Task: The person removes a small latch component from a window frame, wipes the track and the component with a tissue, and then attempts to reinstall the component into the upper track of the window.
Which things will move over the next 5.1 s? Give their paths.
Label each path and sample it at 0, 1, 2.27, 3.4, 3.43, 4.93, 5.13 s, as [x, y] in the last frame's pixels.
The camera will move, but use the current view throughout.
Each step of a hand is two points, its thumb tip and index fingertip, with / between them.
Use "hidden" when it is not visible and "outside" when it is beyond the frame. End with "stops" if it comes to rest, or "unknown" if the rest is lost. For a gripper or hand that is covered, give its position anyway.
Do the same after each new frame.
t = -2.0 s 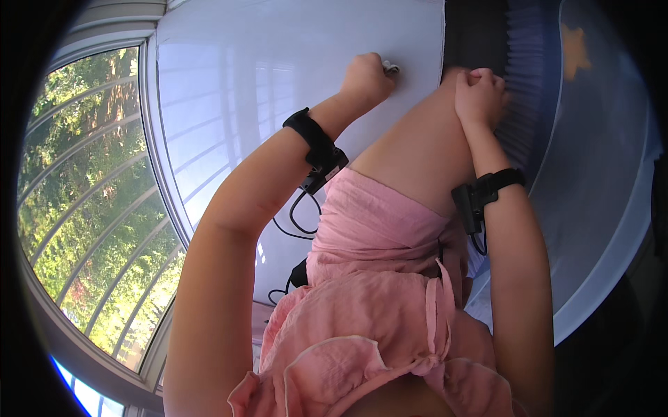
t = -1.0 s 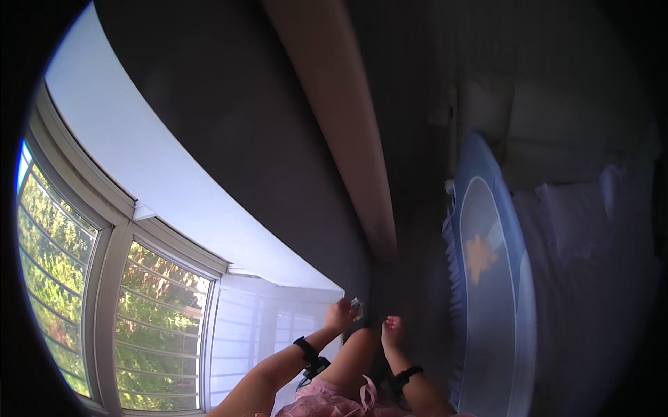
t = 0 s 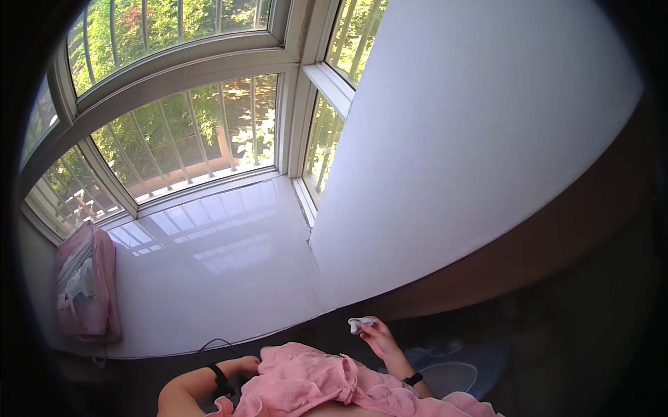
crumpled white tissue: [359, 324] [354, 333] [366, 344] [277, 351] [277, 349] [107, 176] [95, 163]
left hand: [267, 373]/[264, 372] [289, 399]/[290, 401] [275, 395]/[272, 393] [171, 367]/[173, 367] [167, 365]/[169, 365] unknown
right hand: [366, 326]/[367, 320] [358, 329]/[355, 327] [366, 341]/[364, 340] [278, 349]/[276, 345] [277, 347]/[276, 343] [107, 182]/[108, 173] [97, 166]/[95, 158]

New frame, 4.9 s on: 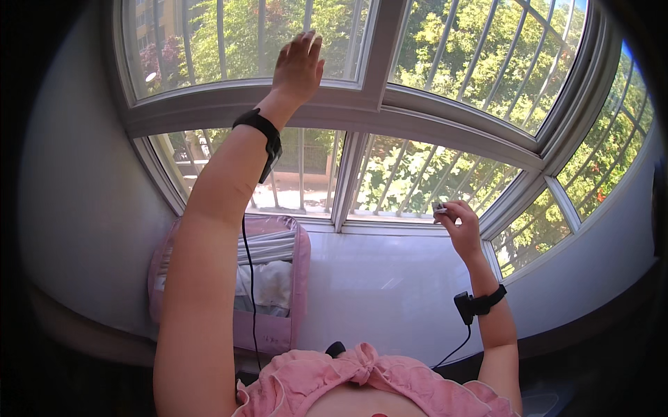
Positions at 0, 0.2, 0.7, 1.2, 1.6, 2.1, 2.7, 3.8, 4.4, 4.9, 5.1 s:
crumpled white tissue: [439, 210] [421, 185] [356, 118] [353, 116] [359, 115] [369, 123] [357, 114] [323, 112] [361, 121] stops
left hand: [320, 60]/[319, 37] [323, 87]/[328, 64] [320, 92]/[326, 81] [321, 87]/[323, 80] [319, 87]/[321, 81] [321, 88]/[324, 82] [318, 87]/[320, 81] [318, 88]/[322, 80] [322, 93]/[326, 85] [319, 89]/[323, 82] [316, 88]/[319, 79]
right hand: [440, 216]/[442, 207] [426, 191]/[426, 182] [356, 125]/[358, 116] [356, 122]/[357, 114] [363, 122]/[364, 114] [368, 126]/[369, 118] [359, 119]/[362, 111] [325, 121]/[326, 114] [361, 123]/[364, 115] stops

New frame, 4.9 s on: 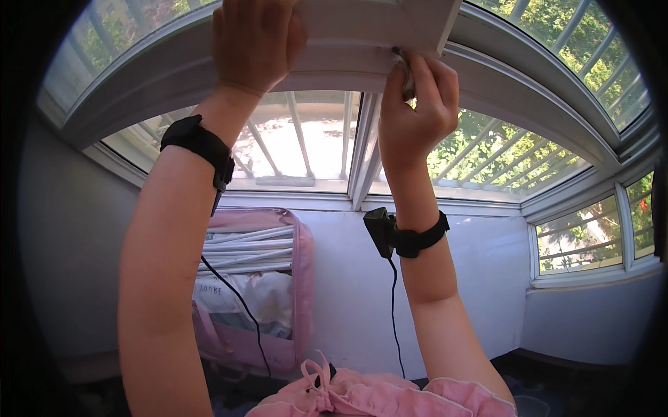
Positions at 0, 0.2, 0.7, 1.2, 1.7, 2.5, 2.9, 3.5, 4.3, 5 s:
crumpled white tissue: [402, 65] [398, 62] [308, 53] [360, 62] [468, 213] [555, 137] [565, 120] [534, 103] [497, 79] [470, 53]
left hand: [295, 7]/outside [290, 8]/outside [303, 6]/outside [300, 16]/outside [287, 20]/outside outside outside outside outside outside
right hand: [401, 68]/[408, 51] [399, 71]/[406, 54] [316, 69]/[315, 57] [364, 75]/[364, 60] [467, 217]/[475, 216] [556, 139]/[559, 138] [565, 120]/[567, 120] [536, 106]/[539, 110] [502, 87]/[505, 84] [475, 62]/[479, 58]

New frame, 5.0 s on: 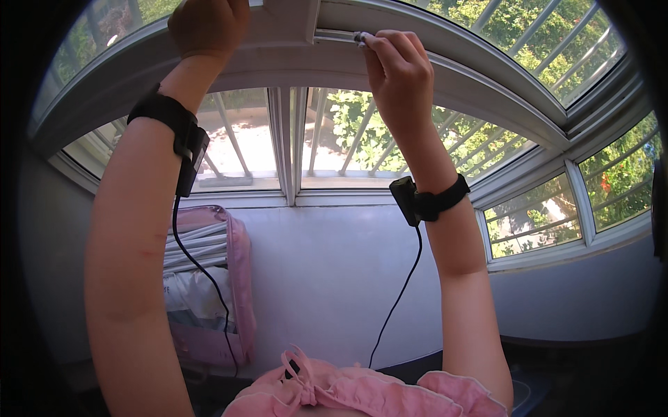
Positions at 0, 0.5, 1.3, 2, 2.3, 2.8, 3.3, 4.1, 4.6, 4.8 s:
crumpled white tissue: [361, 39] [363, 50] [378, 55] [380, 53] [438, 64] [481, 83] [464, 75] [511, 101] [563, 141] [554, 137]
left hand: outside outside outside outside outside outside outside outside outside/[140, 2] outside/[137, 6]
right hand: [368, 46]/[369, 42] [370, 60]/[369, 54] [382, 61]/[383, 57] [385, 58]/[387, 55] [442, 70]/[446, 68] [483, 88]/[487, 89] [464, 81]/[467, 83] [510, 107]/[515, 107] [562, 139]/[562, 144] [553, 136]/[553, 140]

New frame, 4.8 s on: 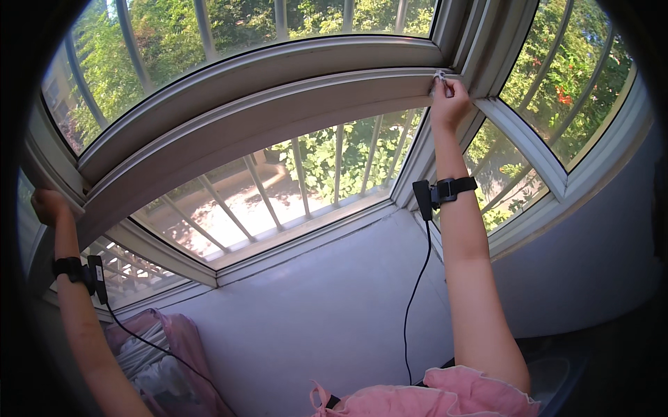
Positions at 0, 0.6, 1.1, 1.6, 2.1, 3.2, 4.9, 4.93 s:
crumpled white tissue: [440, 79] [462, 78] [364, 77] [134, 168] [152, 174] [162, 102] outside outside
right hand: [438, 80]/[442, 85] [464, 77]/[467, 84] [361, 79]/[368, 81] [144, 170]/[139, 169] [163, 182]/[151, 174] [166, 101]/[166, 98] outside outside

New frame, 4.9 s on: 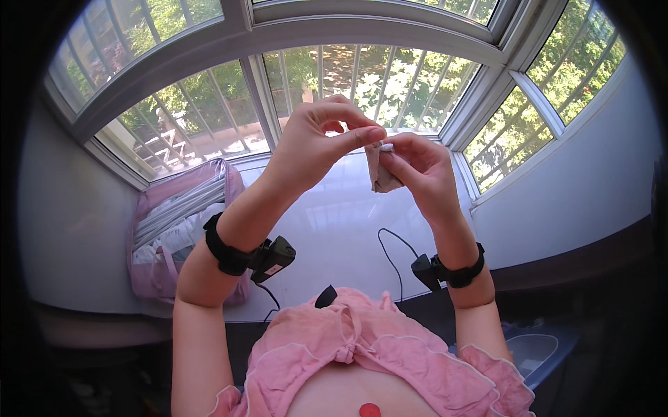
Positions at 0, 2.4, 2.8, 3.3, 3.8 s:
crumpled white tissue: [383, 168] hidden [546, 228] [537, 335] [556, 329]
left hand: [378, 140]/[377, 137] [409, 59]/[421, 41] [466, 203]/[471, 199] [511, 281]/[514, 278] [574, 322]/[574, 321]
right hand: [386, 159]/[379, 149] [582, 220]/[586, 220] [545, 232]/[552, 227] [540, 333]/[540, 332] [559, 330]/[558, 326]

